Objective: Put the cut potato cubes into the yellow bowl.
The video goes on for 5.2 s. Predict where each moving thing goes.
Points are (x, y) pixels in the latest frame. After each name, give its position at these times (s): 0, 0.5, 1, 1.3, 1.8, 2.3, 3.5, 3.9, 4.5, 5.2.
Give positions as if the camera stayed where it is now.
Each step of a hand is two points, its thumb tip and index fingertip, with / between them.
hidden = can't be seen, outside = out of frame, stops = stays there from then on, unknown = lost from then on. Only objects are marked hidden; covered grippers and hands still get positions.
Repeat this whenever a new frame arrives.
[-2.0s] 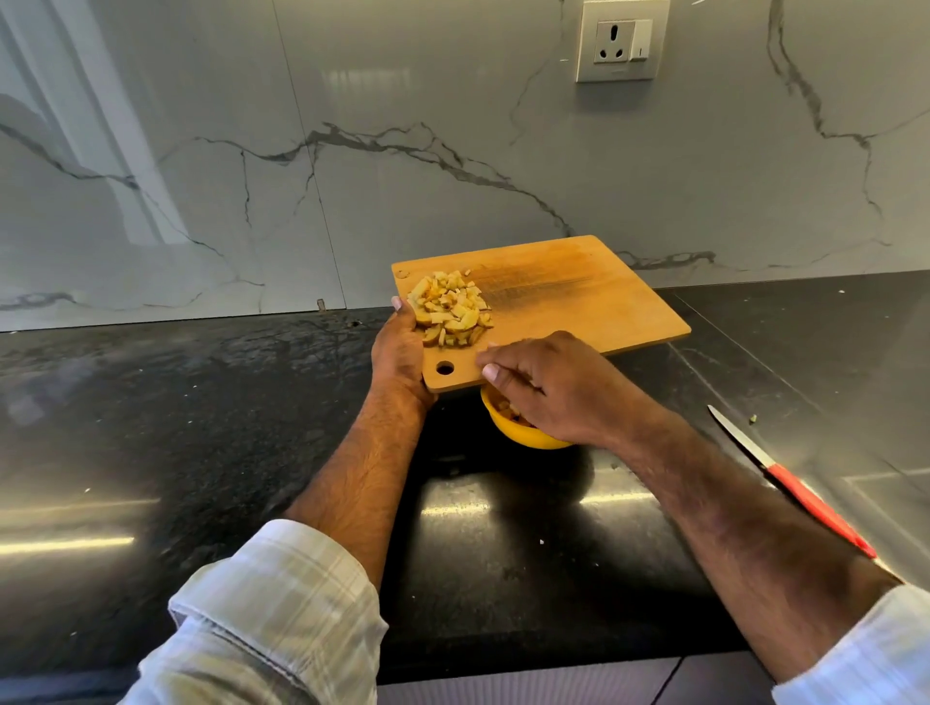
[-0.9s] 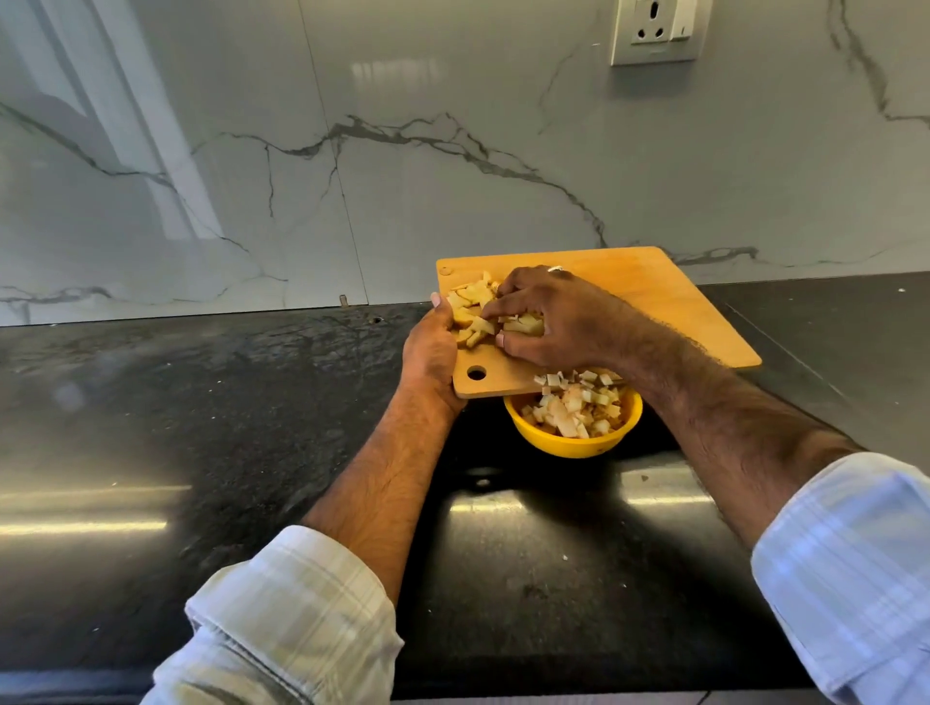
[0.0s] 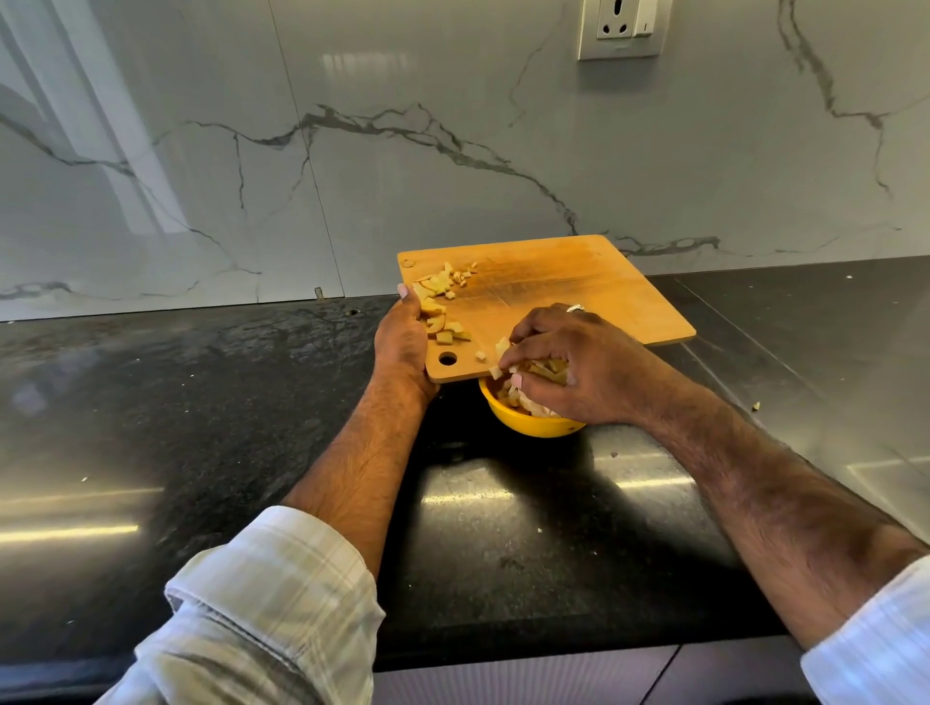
wooden cutting board: (535, 301) (533, 299) (532, 296) (518, 291) (515, 287) (533, 288) (560, 293) (562, 296) (561, 293) (545, 285)
cut potato cubes: (529, 369) (526, 362) (539, 384) (539, 388) (539, 388) (539, 388) (445, 274) (445, 277) (461, 282) (467, 299)
left hand: (413, 288)/(441, 302) (410, 285)/(439, 300) (410, 285)/(438, 298) (397, 284)/(427, 295) (394, 285)/(422, 292) (405, 282)/(433, 291) (418, 285)/(451, 289) (418, 285)/(448, 292) (411, 286)/(444, 297) (400, 283)/(435, 294)
right hand: (516, 377)/(501, 363) (493, 370)/(489, 348) (541, 332)/(530, 323) (515, 341)/(506, 337) (555, 365)/(547, 352) (537, 306)/(526, 295) (437, 287)/(451, 228) (431, 282)/(416, 262) (446, 275)/(439, 271) (456, 289)/(456, 289)

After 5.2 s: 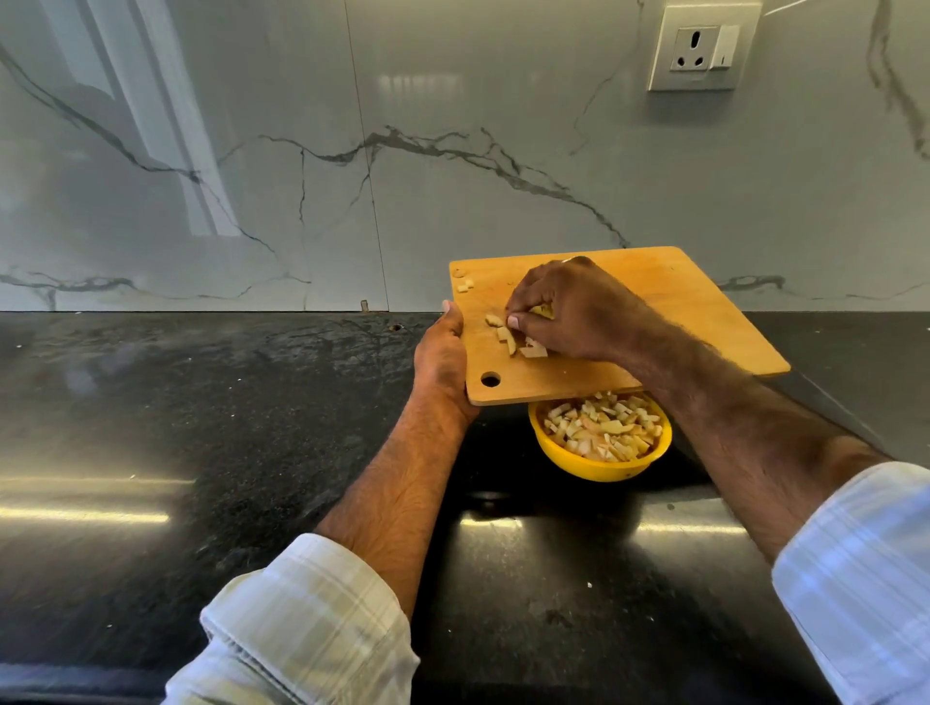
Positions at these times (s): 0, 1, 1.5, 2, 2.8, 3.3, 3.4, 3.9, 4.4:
wooden cutting board: (603, 318) (611, 324) (592, 312) (613, 319) (640, 335) (612, 328) (626, 330) (619, 333) (601, 326)
cut potato cubes: (523, 329) (580, 386) (596, 424) (603, 436) stops
left hand: (453, 305)/(486, 319) (463, 307)/(488, 328) (465, 302)/(485, 315) (473, 300)/(495, 314) (491, 302)/(520, 313) (470, 298)/(499, 315) (478, 298)/(506, 314) (479, 304)/(506, 319) (461, 298)/(481, 321)
right hand: (511, 317)/(510, 316) (546, 381)/(528, 363) (580, 403)/(565, 389) (601, 312)/(590, 296) (504, 275)/(493, 269) (565, 320)/(522, 321) (548, 308)/(512, 300) (511, 284)/(482, 267) (587, 373)/(541, 375)

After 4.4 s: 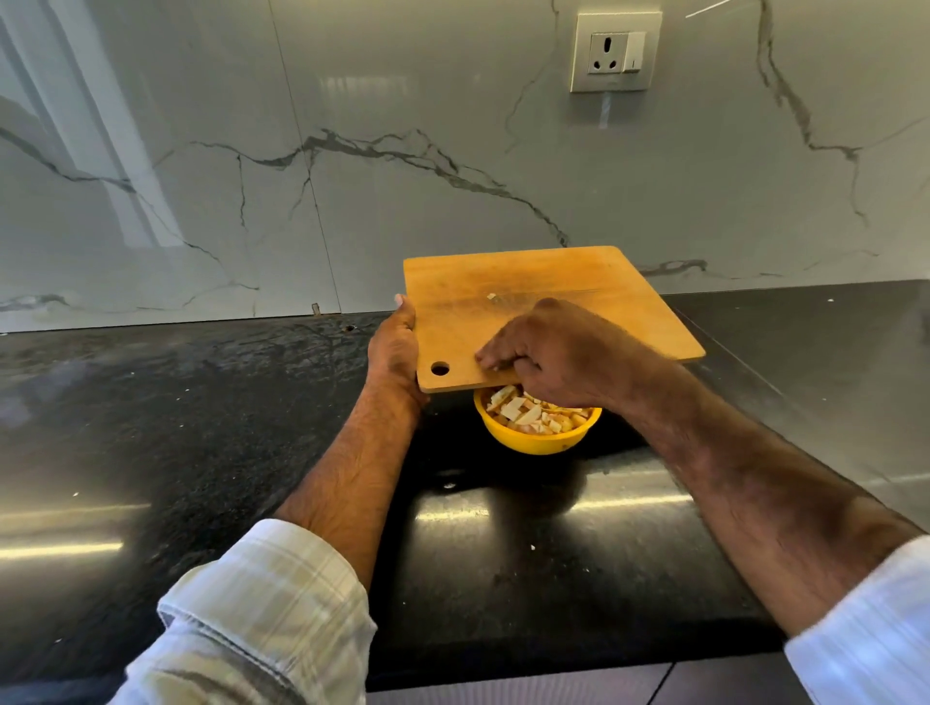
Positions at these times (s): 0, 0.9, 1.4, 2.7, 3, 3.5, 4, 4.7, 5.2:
wooden cutting board: (539, 313) (531, 312) (534, 315) (521, 303) (494, 298) (347, 300) (228, 358) (245, 361) (268, 351)
single small potato cube: hidden hidden hidden (443, 384) (443, 384) (443, 384) (443, 384) (433, 389) (454, 346)
left hand: (405, 294)/(429, 315) (402, 297)/(426, 315) (408, 297)/(432, 313) (394, 295)/(415, 306) (369, 293)/(391, 303) (214, 309)/(237, 316) (87, 370)/(89, 373) (87, 370)/(110, 377) (118, 360)/(135, 369)
right hand: (522, 355)/(482, 361) (498, 369)/(471, 353) (535, 357)/(510, 353) (578, 356)/(539, 346) (542, 370)/(514, 376) (478, 374)/(461, 388) (461, 365)/(455, 363) (444, 388)/(448, 376) (469, 346)/(470, 351)

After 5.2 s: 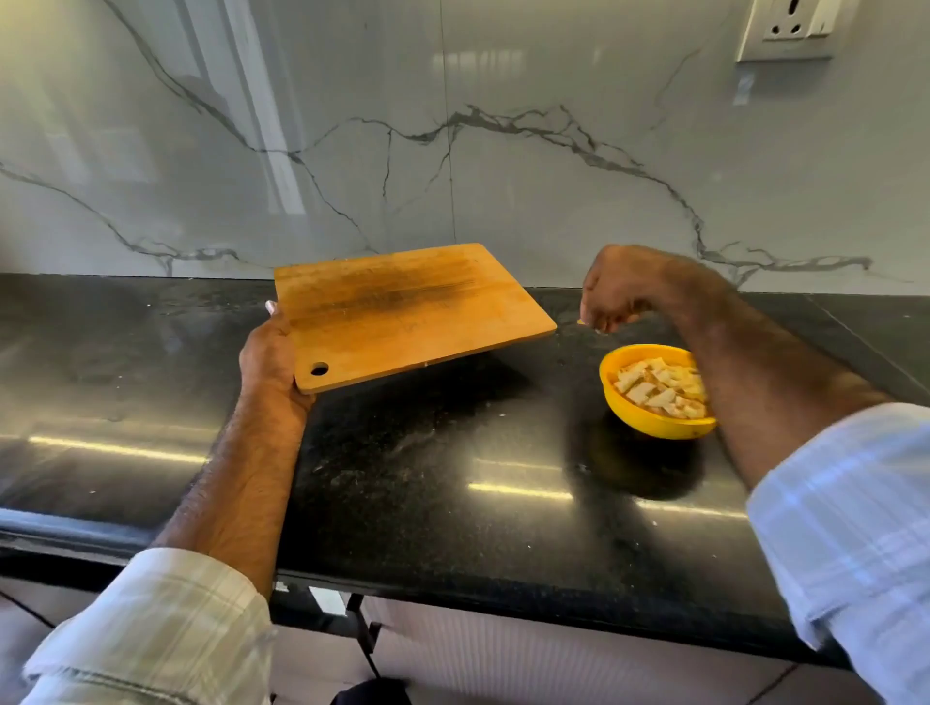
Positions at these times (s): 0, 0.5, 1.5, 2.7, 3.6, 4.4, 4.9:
wooden cutting board: (404, 311) (491, 300) (593, 313) (600, 402) (607, 405) stops
cut potato cubes: (661, 387) (661, 387) (780, 365) (743, 346) (848, 329) (866, 327) (866, 327)
yellow bowl: (663, 391) (663, 391) (779, 372) (745, 353) (851, 333) (871, 336) (871, 336)
red-handled knife: outside outside outside outside outside outside (850, 433)
single small potato cube: (583, 323) (671, 320) hidden hidden hidden hidden hidden
left hand: (298, 305)/(305, 314) (372, 292)/(379, 295) (458, 288)/(464, 304) (488, 358)/(459, 366) (781, 318)/(778, 329) (823, 391)/(805, 395) (746, 369)/(736, 375)
right hand: (596, 324)/(597, 329) (670, 324)/(683, 330) (856, 366)/(859, 388) (811, 341)/(825, 357) (917, 338)/(927, 341) (911, 497)/outside (816, 424)/(859, 409)

